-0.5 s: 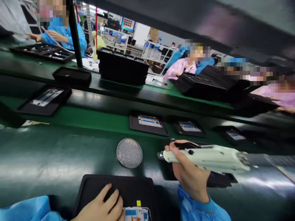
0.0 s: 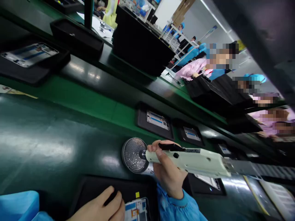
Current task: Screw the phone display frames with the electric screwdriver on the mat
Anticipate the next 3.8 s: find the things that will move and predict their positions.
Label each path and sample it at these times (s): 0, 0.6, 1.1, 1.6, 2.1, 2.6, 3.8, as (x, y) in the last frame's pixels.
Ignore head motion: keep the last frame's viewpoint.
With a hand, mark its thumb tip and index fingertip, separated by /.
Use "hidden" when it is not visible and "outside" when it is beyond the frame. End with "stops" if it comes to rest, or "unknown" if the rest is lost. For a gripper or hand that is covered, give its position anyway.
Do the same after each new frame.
white electric screwdriver: (189, 161) (182, 158) (183, 159) outside outside outside outside
phone display frame with blue strips: (127, 212) (126, 210) (126, 210) (126, 210) (126, 210) (126, 210) outside
left hand: (120, 214)/(123, 206) (120, 217)/(126, 205) (121, 217)/(126, 203) outside/(123, 210) outside/(124, 210) outside/(125, 210) outside
right hand: (158, 148)/(163, 143) (153, 146)/(158, 143) (156, 147)/(160, 144) (159, 213)/(163, 200) (153, 204)/(157, 192) (151, 203)/(154, 200) (246, 198)/(257, 192)

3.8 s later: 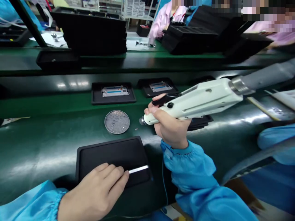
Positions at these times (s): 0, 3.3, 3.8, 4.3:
white electric screwdriver: (196, 103) (187, 95) (185, 97) (137, 102)
phone display frame with blue strips: (125, 173) (38, 96) stops
black tray: (113, 93) (95, 96) (89, 113) (111, 167)
phone display frame with blue strips: (115, 91) (95, 93) (91, 109) (120, 166)
left hand: (116, 183)/(129, 172) (76, 102)/(73, 99) (76, 138)/(84, 134) (115, 169)/(116, 164)
right hand: (151, 107)/(155, 100) (158, 96)/(161, 94) (155, 97)/(160, 96) (121, 106)/(125, 102)

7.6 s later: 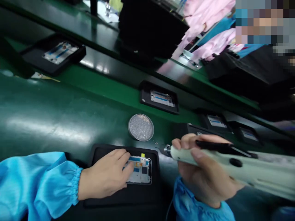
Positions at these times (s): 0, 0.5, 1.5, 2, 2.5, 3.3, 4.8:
white electric screwdriver: (235, 167) outside outside outside outside outside outside
phone display frame with blue strips: (131, 170) (143, 195) (142, 194) (143, 195) (142, 196) (139, 197) (145, 207)
left hand: (127, 180)/(132, 164) (137, 210)/(146, 198) (138, 216)/(146, 200) (142, 220)/(149, 202) (145, 219)/(152, 202) (141, 213)/(158, 201) outside/(154, 214)
right hand: (191, 147)/(203, 139) (256, 158)/(280, 156) (250, 156)/(274, 153) (251, 155)/(270, 153) (244, 154)/(269, 152) (243, 153)/(267, 154) (239, 152)/(256, 148)

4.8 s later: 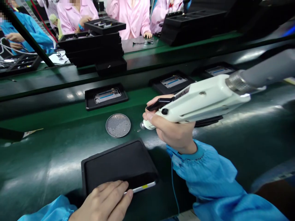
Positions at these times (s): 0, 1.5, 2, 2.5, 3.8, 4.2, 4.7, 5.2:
white electric screwdriver: (196, 103) hidden (170, 95) (159, 103) (119, 119) (110, 139) (109, 141) (108, 141)
phone display frame with blue strips: (131, 191) (48, 108) stops
black tray: (106, 96) (98, 101) (88, 119) (109, 172) (115, 171) stops
phone display frame with blue strips: (107, 95) (99, 99) (88, 114) (115, 169) (125, 164) stops
left hand: (122, 206)/(132, 192) (77, 108)/(75, 105) (77, 140)/(87, 135) (120, 186)/(121, 182) (122, 178)/(119, 159) stops

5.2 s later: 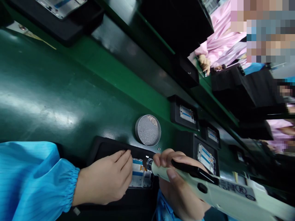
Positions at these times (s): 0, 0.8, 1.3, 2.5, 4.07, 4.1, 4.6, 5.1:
white electric screwdriver: (221, 193) (217, 194) (217, 194) (215, 192) hidden hidden hidden outside
phone display frame with blue strips: (132, 172) (132, 172) (132, 172) (132, 172) (148, 204) (148, 203) (146, 203) (143, 199)
left hand: (127, 188)/(134, 166) (128, 187)/(133, 166) (128, 187)/(133, 167) (127, 187)/(133, 166) (142, 218)/(158, 211) (141, 217)/(157, 211) (139, 215)/(159, 206) (132, 210)/(161, 203)
right hand: (169, 168)/(177, 159) (171, 169)/(177, 160) (170, 169)/(177, 162) (167, 168)/(173, 163) outside outside outside outside

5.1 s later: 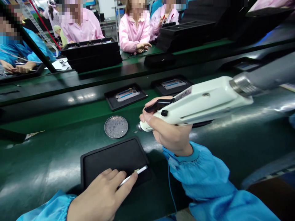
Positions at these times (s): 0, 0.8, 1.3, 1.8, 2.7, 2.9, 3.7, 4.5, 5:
white electric screwdriver: (196, 106) (192, 106) (187, 99) (184, 95) (168, 93) (155, 103) (120, 110) stops
black tray: (117, 166) (118, 175) (89, 145) (74, 104) (69, 107) stops
phone display frame with blue strips: (127, 179) (120, 167) (92, 137) (73, 100) (69, 102) stops
black tray: (126, 96) (126, 96) (126, 96) (126, 96) (120, 150) (118, 165) stops
phone display frame with blue strips: (127, 95) (127, 95) (127, 95) (127, 95) (118, 157) (114, 178) (123, 166) stops
left hand: (115, 189)/(136, 173) (110, 151)/(116, 148) (76, 126)/(79, 127) (88, 106)/(85, 103) unknown

